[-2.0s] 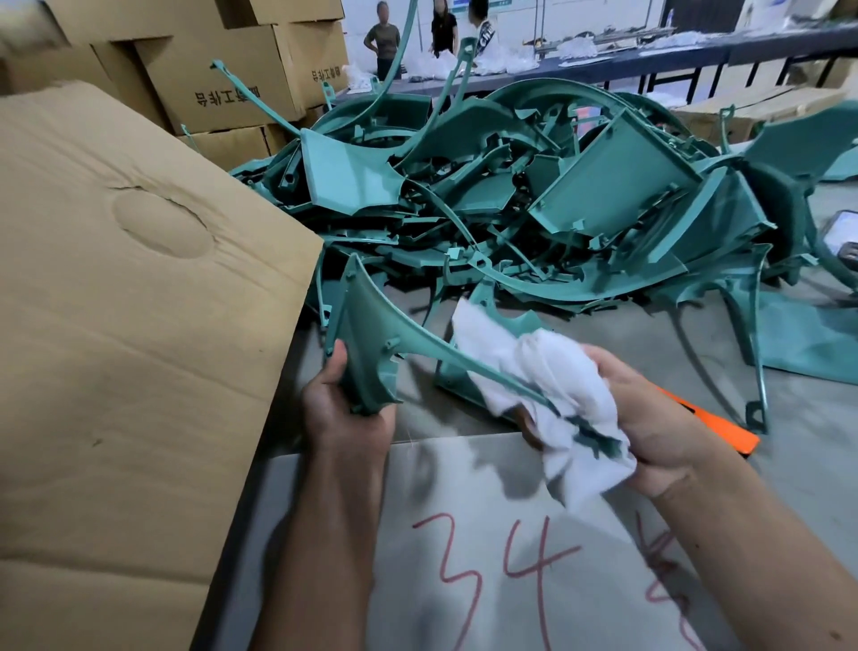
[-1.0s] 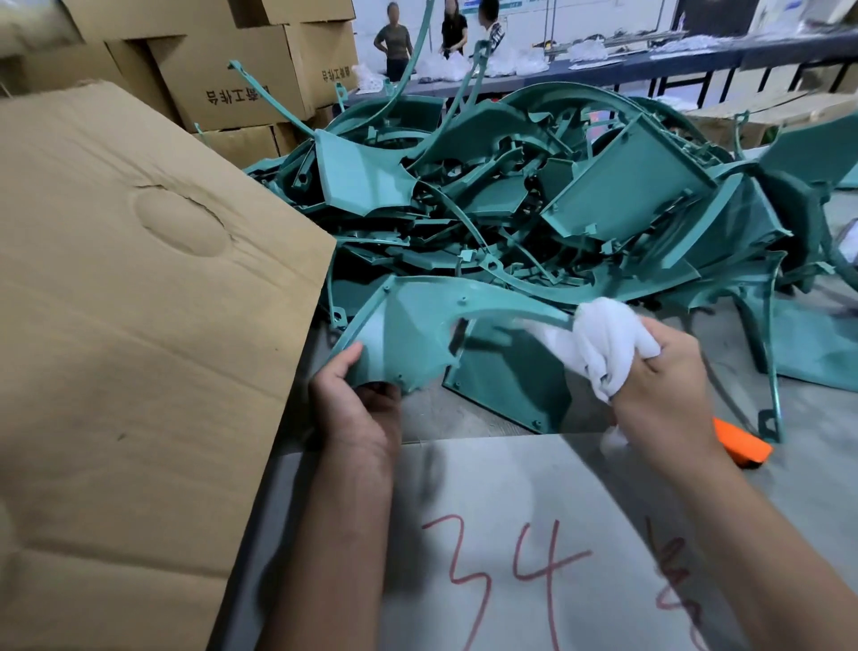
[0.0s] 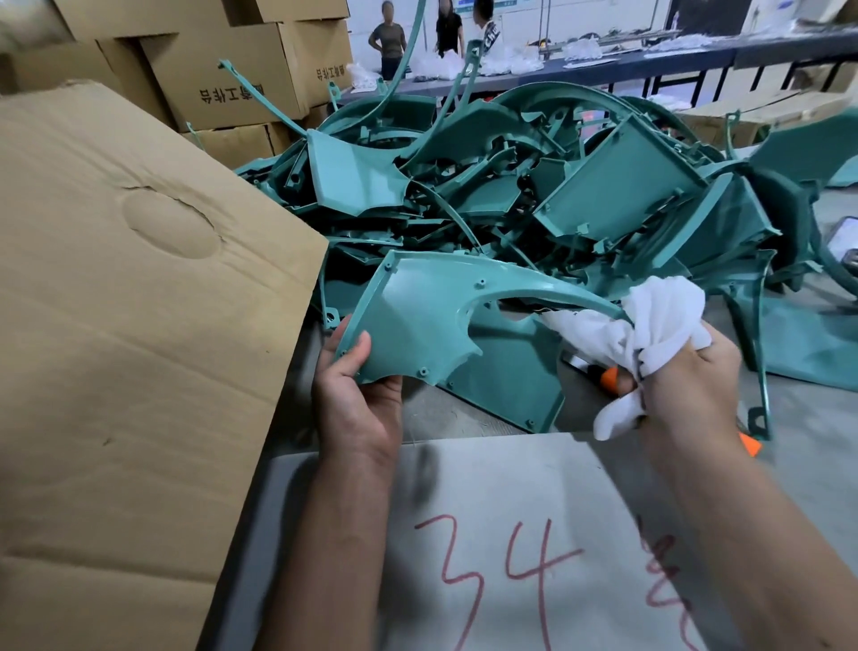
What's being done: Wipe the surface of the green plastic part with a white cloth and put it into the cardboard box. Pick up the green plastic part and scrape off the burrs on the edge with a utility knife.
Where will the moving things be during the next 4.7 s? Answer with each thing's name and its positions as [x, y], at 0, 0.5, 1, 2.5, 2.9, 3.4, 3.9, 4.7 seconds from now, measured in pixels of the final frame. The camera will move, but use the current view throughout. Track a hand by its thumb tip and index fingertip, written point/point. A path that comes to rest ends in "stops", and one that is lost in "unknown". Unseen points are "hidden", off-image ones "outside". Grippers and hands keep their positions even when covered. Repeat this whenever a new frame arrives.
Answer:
green plastic part with curved arm: [422, 311] [442, 312] [393, 306] outside outside hidden hidden hidden
white cloth: [650, 333] [708, 324] [601, 391] [526, 567] stops
green plastic part with curved arm: [512, 365] [512, 365] [512, 365] [512, 365] [512, 365] [512, 365] [461, 367] [466, 362]
left hand: [373, 338]/[356, 315] [390, 337]/[385, 316] [338, 337]/[356, 333] [172, 243]/[178, 224] [148, 197]/[208, 220] [392, 328]/[401, 332] [420, 346]/[427, 363] [448, 357]/[454, 335]
right hand: [637, 332]/[647, 351] [684, 324]/[699, 315] [584, 376]/[582, 372] [6, 30]/outside outside [538, 279]/[526, 288] [601, 379]/[609, 356] [525, 349]/[538, 329]

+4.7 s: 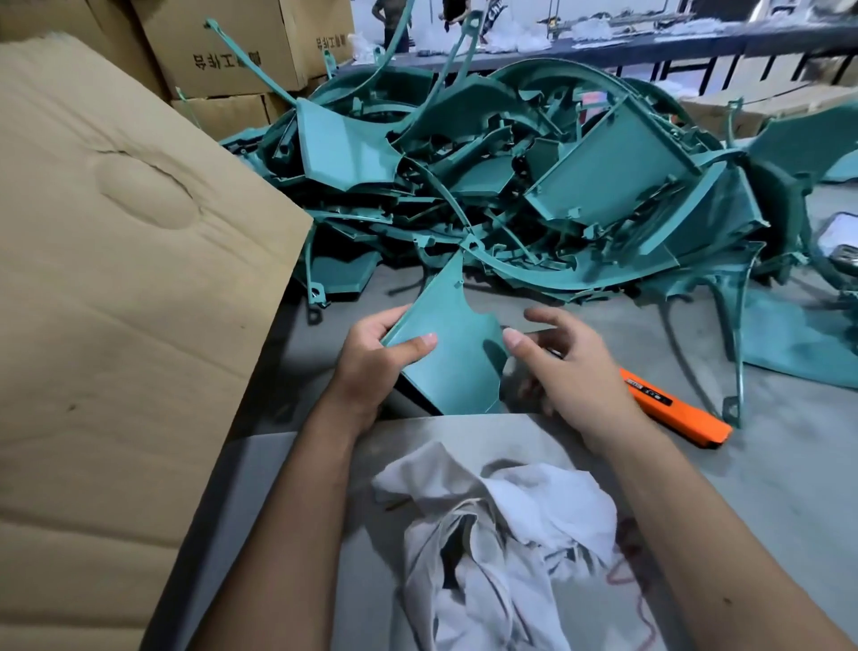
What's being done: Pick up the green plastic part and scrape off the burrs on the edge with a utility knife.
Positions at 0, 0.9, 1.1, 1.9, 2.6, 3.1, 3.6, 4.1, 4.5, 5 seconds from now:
green plastic part with curved arm: [450, 344] [439, 302] [402, 288] [407, 299] [464, 324] [451, 334] hidden hidden hidden hidden
orange utility knife: [657, 400] [657, 400] [595, 363] [518, 327] [529, 312] [526, 319] [512, 326] [516, 327] [534, 316] [502, 330]
left hand: [433, 338]/[439, 316] [419, 300]/[413, 290] [363, 284]/[353, 269] [383, 297]/[383, 290] [448, 350]/[477, 368] [460, 354]/[486, 322] unknown
right hand: [509, 332]/[524, 313] [513, 337]/[516, 307] [595, 313]/[582, 342] [531, 321]/[514, 336] [524, 312]/[537, 329] [520, 318]/[524, 340] [504, 326]/[520, 348] [507, 327]/[522, 348] [525, 319]/[538, 332] [497, 330]/[508, 356]

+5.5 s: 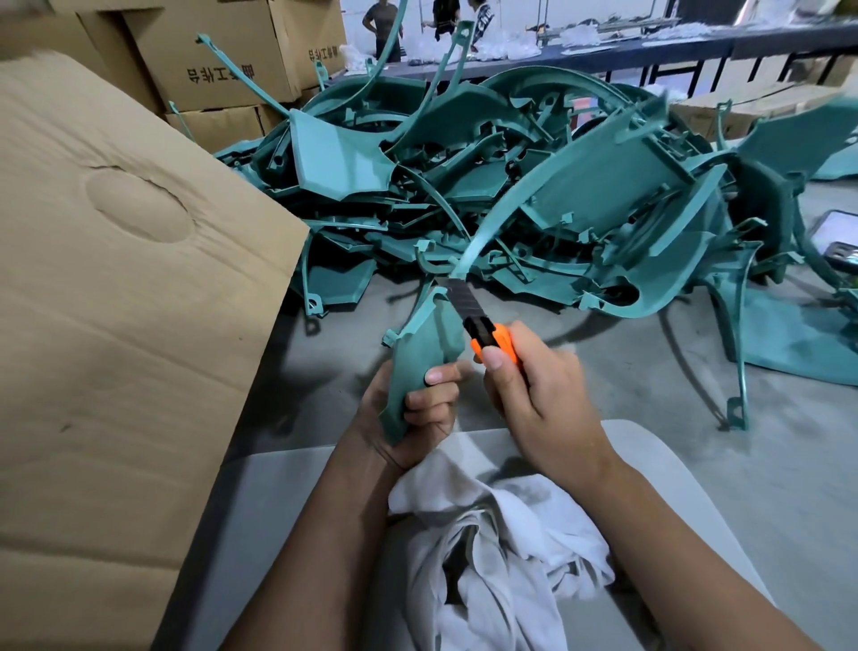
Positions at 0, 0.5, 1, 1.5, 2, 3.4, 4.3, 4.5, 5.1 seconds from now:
green plastic part with curved arm: [429, 338] [438, 339] [440, 340] [441, 339] [433, 323] [423, 292] [390, 283] [389, 283] [396, 283]
orange utility knife: [493, 342] [505, 331] [516, 326] [517, 331] [496, 344] [487, 363] [507, 355] [482, 376] [507, 344]
left hand: [447, 351]/[464, 351] [439, 359]/[470, 351] [444, 356]/[475, 332] [446, 357]/[476, 340] [427, 337]/[448, 315] [385, 306]/[374, 279] [363, 290]/[332, 282] [361, 291]/[332, 285] [370, 296]/[349, 292]
right hand: [492, 339]/[500, 368] [500, 331]/[506, 349] [515, 324]/[520, 340] [511, 328]/[513, 342] [493, 343]/[498, 356] [474, 357]/[494, 367] [488, 353]/[510, 376] [463, 375]/[489, 390] [494, 341]/[513, 365]

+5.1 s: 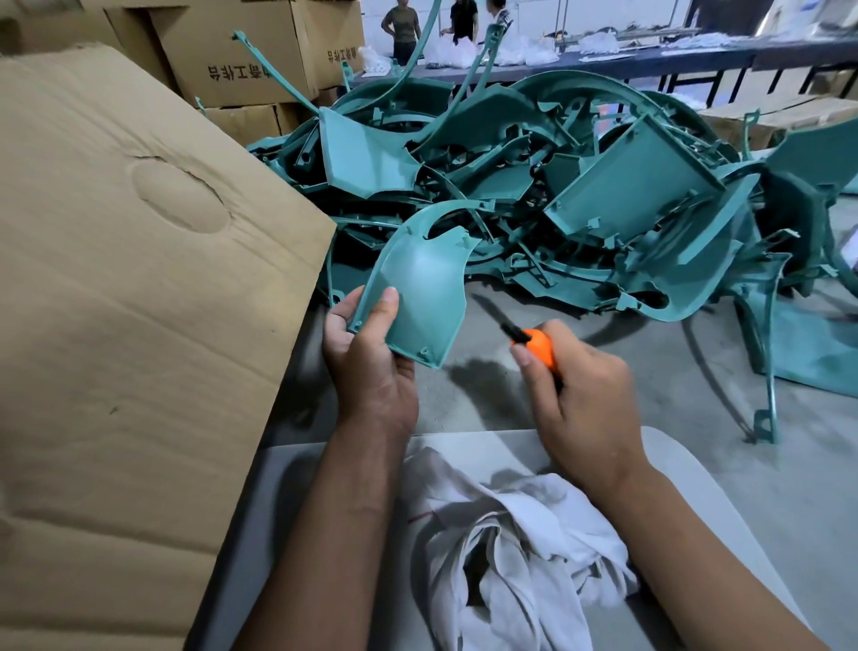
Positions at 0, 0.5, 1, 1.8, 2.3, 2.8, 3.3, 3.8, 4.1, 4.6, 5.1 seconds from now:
green plastic part with curved arm: [422, 282] [454, 285] [472, 301] [458, 272] [459, 274] [468, 273] [478, 281] [469, 268] [488, 272] [513, 260] [552, 352]
orange utility knife: [535, 346] [583, 327] [612, 332] [511, 381] [539, 356] [617, 327] [528, 379] [554, 354] [634, 321] [604, 344] [641, 325]
left hand: [396, 293]/[375, 289] [421, 292]/[404, 283] [459, 326]/[438, 285] [403, 281]/[417, 258] [411, 281]/[424, 257] [415, 285]/[423, 256] [428, 290]/[440, 270] [414, 282]/[433, 250] [431, 286]/[441, 249] [470, 288]/[484, 249] [460, 293]/[523, 313]
right hand: [522, 343]/[540, 367] [569, 318]/[587, 358] [556, 327]/[568, 324] [491, 382]/[520, 398] [523, 351]/[539, 375] [602, 312]/[617, 366] [504, 374]/[535, 403] [534, 348]/[555, 380] [620, 306]/[632, 362] [553, 327]/[554, 324] [583, 319]/[562, 334]

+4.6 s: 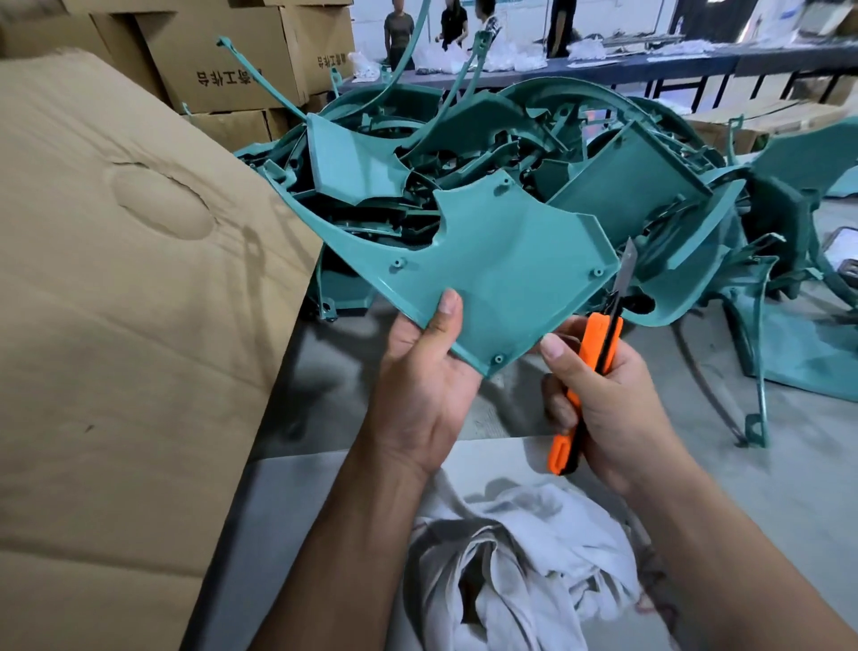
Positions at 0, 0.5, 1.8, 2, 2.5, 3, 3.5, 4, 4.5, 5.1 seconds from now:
green plastic part with curved arm: [503, 268] [544, 360] [444, 310] [436, 307] [421, 325] [457, 328] [429, 327] [412, 332] [397, 328] [359, 317]
orange utility knife: [595, 352] [632, 332] [543, 341] [529, 351] [509, 387] [546, 342] [504, 383] [500, 402] [511, 412] [517, 453]
left hand: [459, 297]/[474, 257] [450, 302]/[514, 321] [424, 316]/[424, 307] [417, 316]/[400, 315] [405, 323]/[403, 326] [438, 327]/[441, 329] [413, 326]/[410, 334] [394, 326]/[397, 334] [376, 325]/[381, 333] [342, 324]/[347, 326]
right hand: [543, 335]/[545, 332] [574, 326]/[554, 341] [538, 347]/[540, 361] [520, 351]/[535, 382] [494, 381]/[518, 413] [544, 349]/[536, 358] [491, 383]/[511, 412] [474, 398]/[489, 421] [477, 416]/[492, 430] [488, 472]/[517, 491]

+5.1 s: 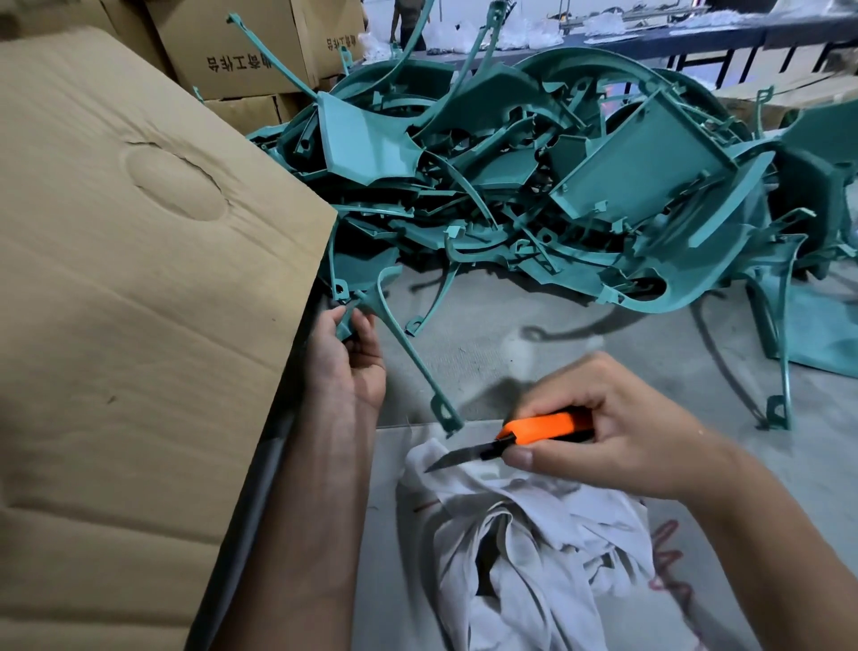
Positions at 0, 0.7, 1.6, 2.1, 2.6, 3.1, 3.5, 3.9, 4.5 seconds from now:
green plastic part with curved arm: [371, 298] [431, 260] [450, 299] [443, 294] [434, 288] [448, 291] [442, 293] [439, 294] [427, 285]
orange utility knife: [532, 430] [676, 313] [709, 323] [665, 311] [578, 314] [556, 325] [561, 321] [568, 319] [624, 301]
left hand: [355, 305]/[360, 306] [372, 257]/[383, 262] [446, 318]/[436, 282] [428, 302]/[418, 279] [432, 296]/[413, 274] [440, 300]/[422, 270] [439, 295]/[424, 265] [431, 295]/[419, 265] [422, 294]/[406, 273]
right hand: [502, 449]/[532, 468] [588, 316]/[581, 308] [718, 246]/[658, 252] [614, 279]/[611, 321] [565, 317]/[566, 353] [549, 330]/[559, 356] [552, 325]/[562, 349] [556, 324]/[568, 349] [604, 304]/[601, 328]

